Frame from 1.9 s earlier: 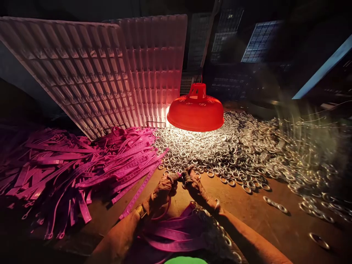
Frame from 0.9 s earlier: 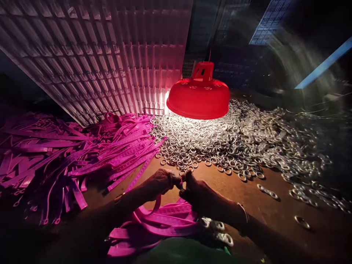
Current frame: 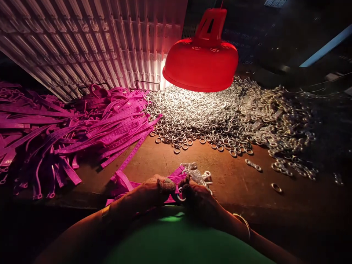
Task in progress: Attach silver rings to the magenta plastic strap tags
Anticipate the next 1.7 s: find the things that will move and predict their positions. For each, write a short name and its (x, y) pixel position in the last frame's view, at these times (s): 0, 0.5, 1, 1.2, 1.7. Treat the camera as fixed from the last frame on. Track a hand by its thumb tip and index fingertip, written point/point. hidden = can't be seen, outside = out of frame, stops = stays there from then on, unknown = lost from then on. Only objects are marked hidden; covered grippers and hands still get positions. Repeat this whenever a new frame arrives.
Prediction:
magenta plastic strap tag: (128, 184) (130, 192) (136, 229) (138, 224) (133, 195)
left hand: (178, 189)/(170, 199) (185, 195)/(181, 206) (178, 190)/(169, 200) (179, 193)/(165, 206) (182, 202)/(173, 215)
right hand: (187, 186)/(184, 200) (177, 193)/(180, 193) (179, 201)/(175, 192) (183, 206)/(179, 204) (177, 205)/(178, 201)

